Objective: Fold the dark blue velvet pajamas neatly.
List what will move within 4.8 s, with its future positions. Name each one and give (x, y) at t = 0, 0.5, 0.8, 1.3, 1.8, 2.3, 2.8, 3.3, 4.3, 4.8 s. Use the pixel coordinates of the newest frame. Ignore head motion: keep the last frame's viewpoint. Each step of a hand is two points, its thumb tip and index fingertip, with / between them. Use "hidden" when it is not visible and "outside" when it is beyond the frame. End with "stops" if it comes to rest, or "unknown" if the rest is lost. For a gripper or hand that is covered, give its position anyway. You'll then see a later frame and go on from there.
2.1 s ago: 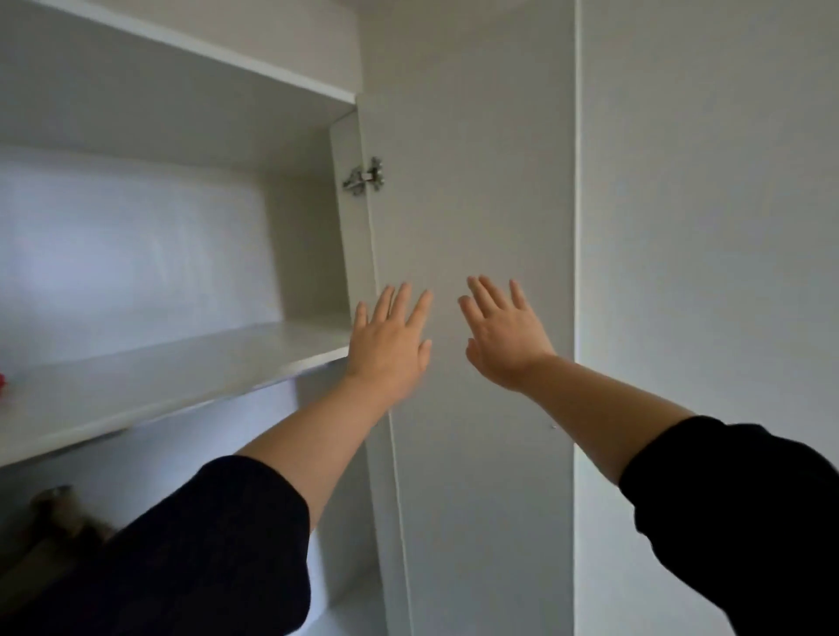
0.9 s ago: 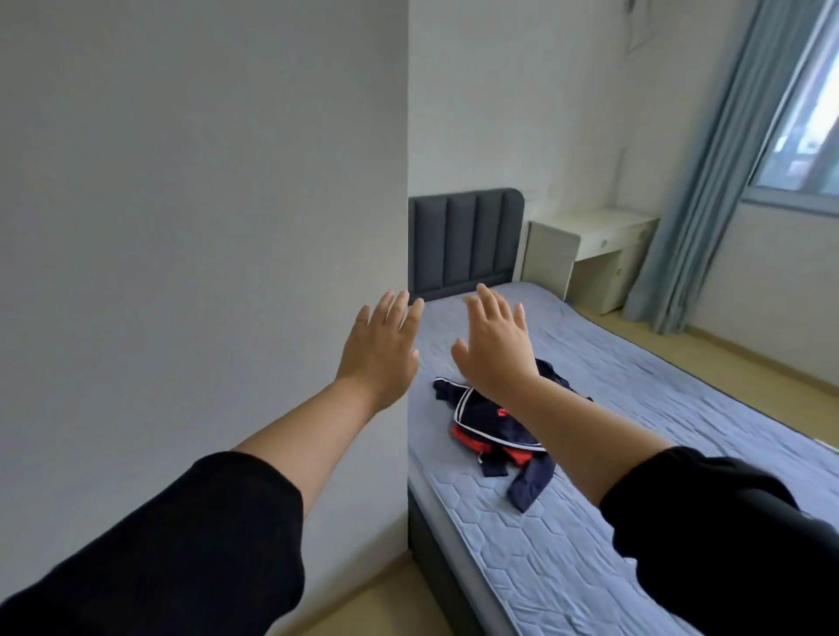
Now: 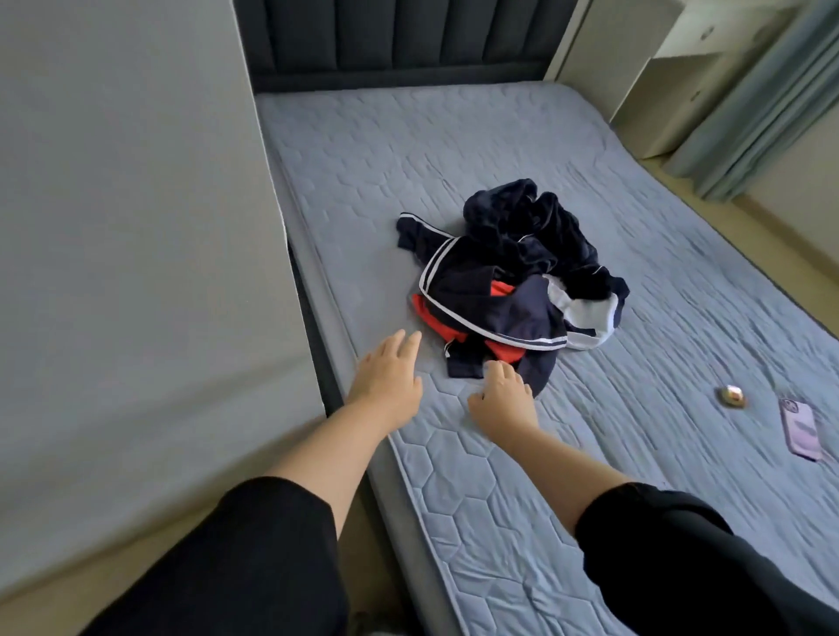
dark blue velvet pajama top: (531, 229) (531, 229) (531, 229) (531, 229) (531, 229) (531, 229) (531, 229) (531, 229) (495, 312) (483, 338)
navy track garment with white stripes: (485, 299) (485, 299) (485, 299) (485, 299) (487, 351) (532, 425) (539, 459) (563, 511) (563, 557) (563, 557)
left hand: (416, 369)/(413, 323) (417, 412)/(412, 385) (443, 426)/(428, 400) (444, 430)/(429, 404) (443, 420)/(439, 409) (463, 462)/(470, 456) (459, 471)/(463, 462) (471, 461)/(481, 455) (420, 456)/(425, 447) (437, 471)/(437, 456)
right hand: (481, 395)/(486, 371) (465, 437)/(470, 404) (470, 426)/(468, 400) (484, 357)/(478, 343) (467, 414)/(463, 397) (530, 518)/(516, 519) (532, 428)/(522, 424) (521, 481)/(541, 485) (479, 417)/(474, 420) (505, 412)/(522, 375)

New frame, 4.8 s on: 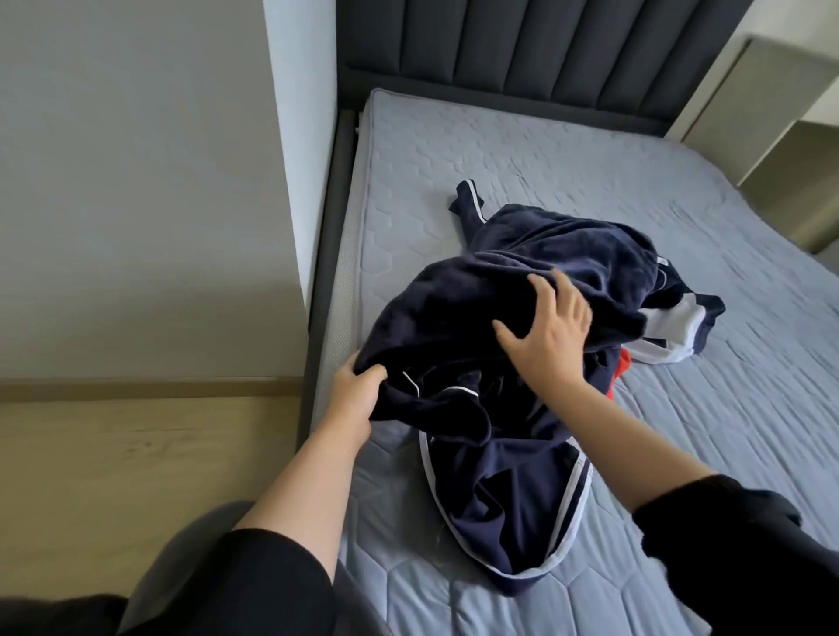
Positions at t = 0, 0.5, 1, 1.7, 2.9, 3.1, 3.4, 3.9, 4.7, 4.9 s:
dark blue velvet pajama top: (511, 302) (496, 293) (299, 201) outside outside outside outside outside outside outside
left hand: (385, 373)/(391, 352) (375, 344)/(379, 330) (245, 208)/(228, 172) unknown
right hand: (494, 321)/(530, 282) (478, 301)/(475, 300) (244, 26)/(232, 16) unknown

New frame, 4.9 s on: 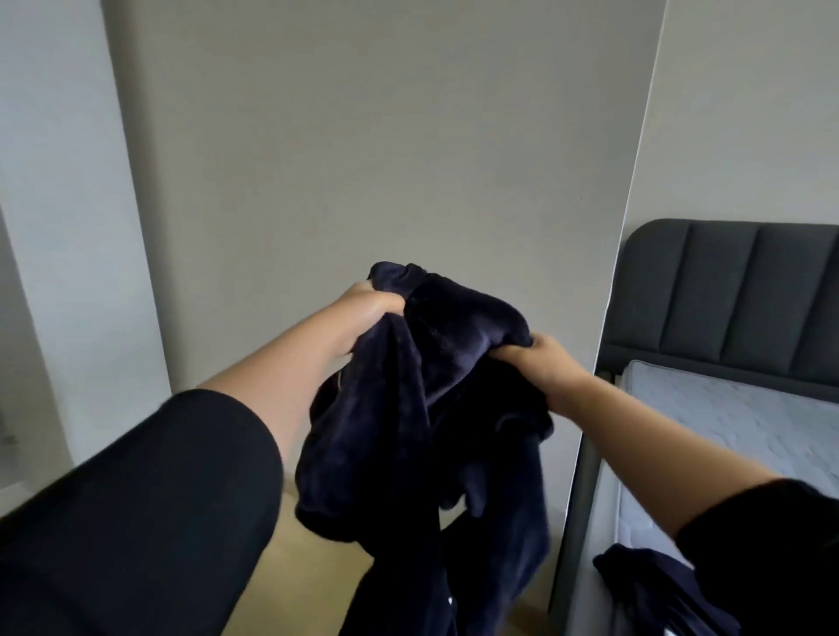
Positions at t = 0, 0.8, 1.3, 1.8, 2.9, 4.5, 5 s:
dark blue velvet pajama top: (433, 439) (489, 448) (478, 448) (496, 465) (347, 378) hidden outside
left hand: (403, 315)/(405, 306) (476, 327)/(474, 315) (476, 273)/(480, 278) (389, 275)/(389, 284) (303, 236)/(299, 247) unknown
right hand: (488, 353)/(488, 350) (532, 278)/(526, 305) (497, 361)/(499, 352) (534, 306)/(532, 315) (358, 210)/(344, 211) unknown

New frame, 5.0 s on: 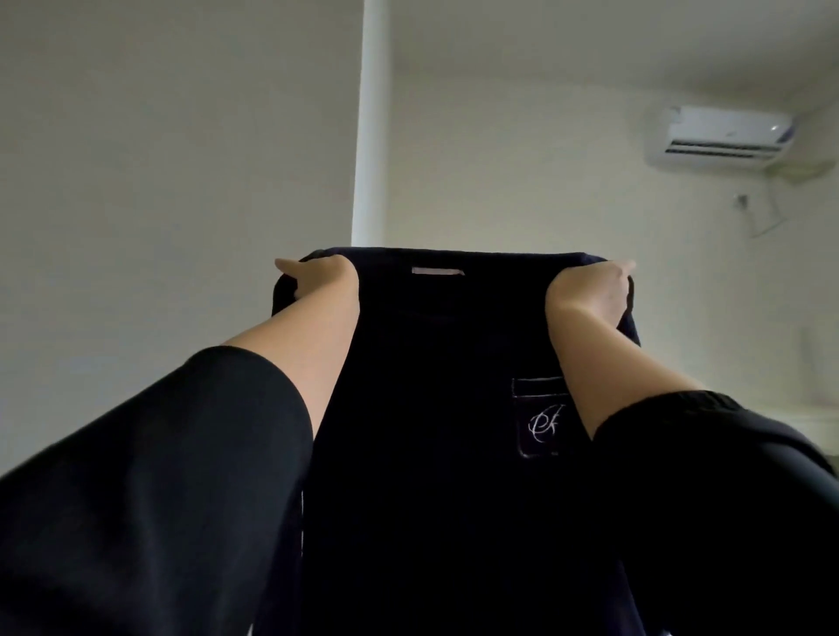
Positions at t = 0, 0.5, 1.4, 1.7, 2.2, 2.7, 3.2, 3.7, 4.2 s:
dark blue velvet pajama top: (452, 446) outside outside outside outside outside outside outside outside
left hand: (272, 278)/(289, 289) (407, 493)/(408, 494) outside outside outside outside outside outside outside
right hand: (596, 276)/(613, 273) (602, 502)/(610, 508) outside outside outside outside outside outside outside

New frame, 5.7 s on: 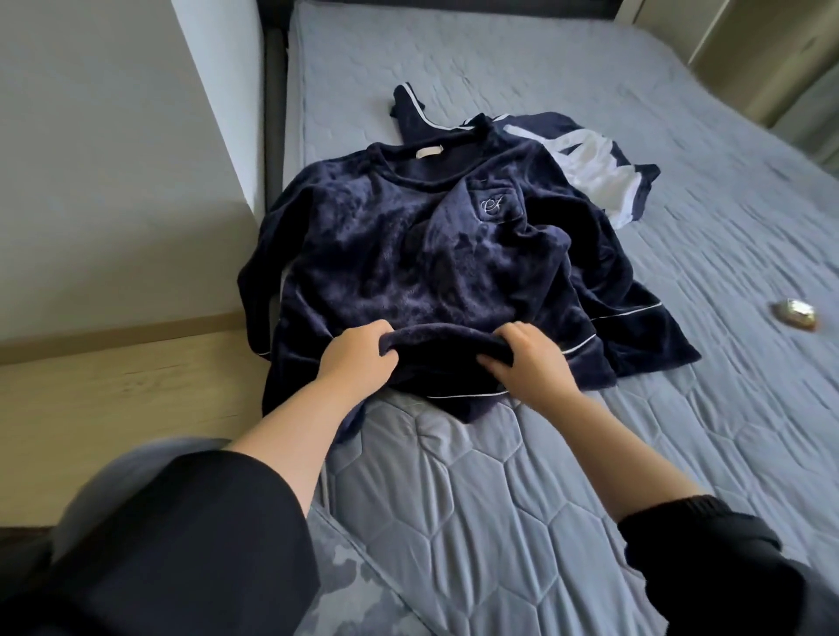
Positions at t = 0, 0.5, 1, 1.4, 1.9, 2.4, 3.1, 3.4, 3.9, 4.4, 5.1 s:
dark blue velvet pajama top: (446, 269) (441, 276) (449, 274) (451, 283) (461, 285) (458, 283) (457, 289) (454, 296) (449, 300) (449, 310) (443, 306)
left hand: (385, 348)/(391, 351) (366, 359)/(382, 332) (367, 343)/(383, 336) (352, 346)/(378, 331) (373, 337)/(378, 339) (350, 352)/(340, 323) (358, 392)/(368, 390) (309, 406)/(304, 417) (415, 383)/(432, 353) (485, 435)/(457, 446) (457, 380)/(463, 341)
right hand: (486, 362)/(497, 347) (592, 370)/(606, 345) (679, 365)/(670, 371) (564, 377)/(554, 369) (517, 388)/(510, 378) (566, 365)/(567, 378) (512, 356)/(510, 360) (539, 381)/(545, 380) (499, 393)/(512, 359) (530, 389)/(529, 394) (662, 362)/(651, 378)

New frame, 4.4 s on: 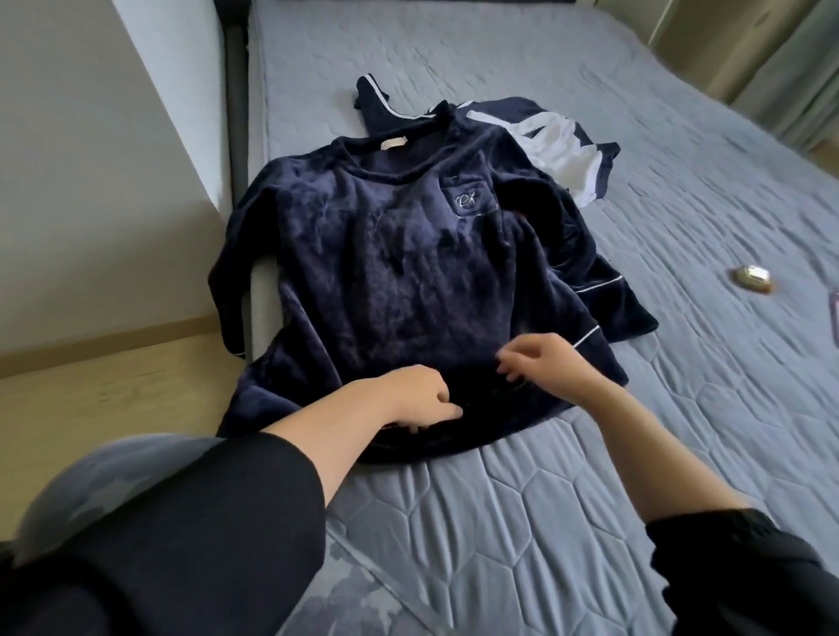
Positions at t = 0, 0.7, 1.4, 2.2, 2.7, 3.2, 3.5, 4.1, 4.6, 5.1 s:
dark blue velvet pajama top: (419, 295) (422, 292) (419, 278) (413, 286) (409, 290) (406, 291) (408, 291) (417, 296) (414, 299) (410, 281)
left hand: (457, 411)/(431, 424) (430, 362)/(434, 324) (326, 278)/(355, 283) unknown
right hand: (499, 365)/(498, 369) (627, 331)/(618, 348) (408, 324)/(418, 317) (442, 278)/(424, 291) (452, 255)/(452, 259) (425, 317)/(416, 313) (391, 313)/(382, 328) (417, 310)/(415, 328) (404, 310)/(450, 289) (365, 349)/(355, 329)

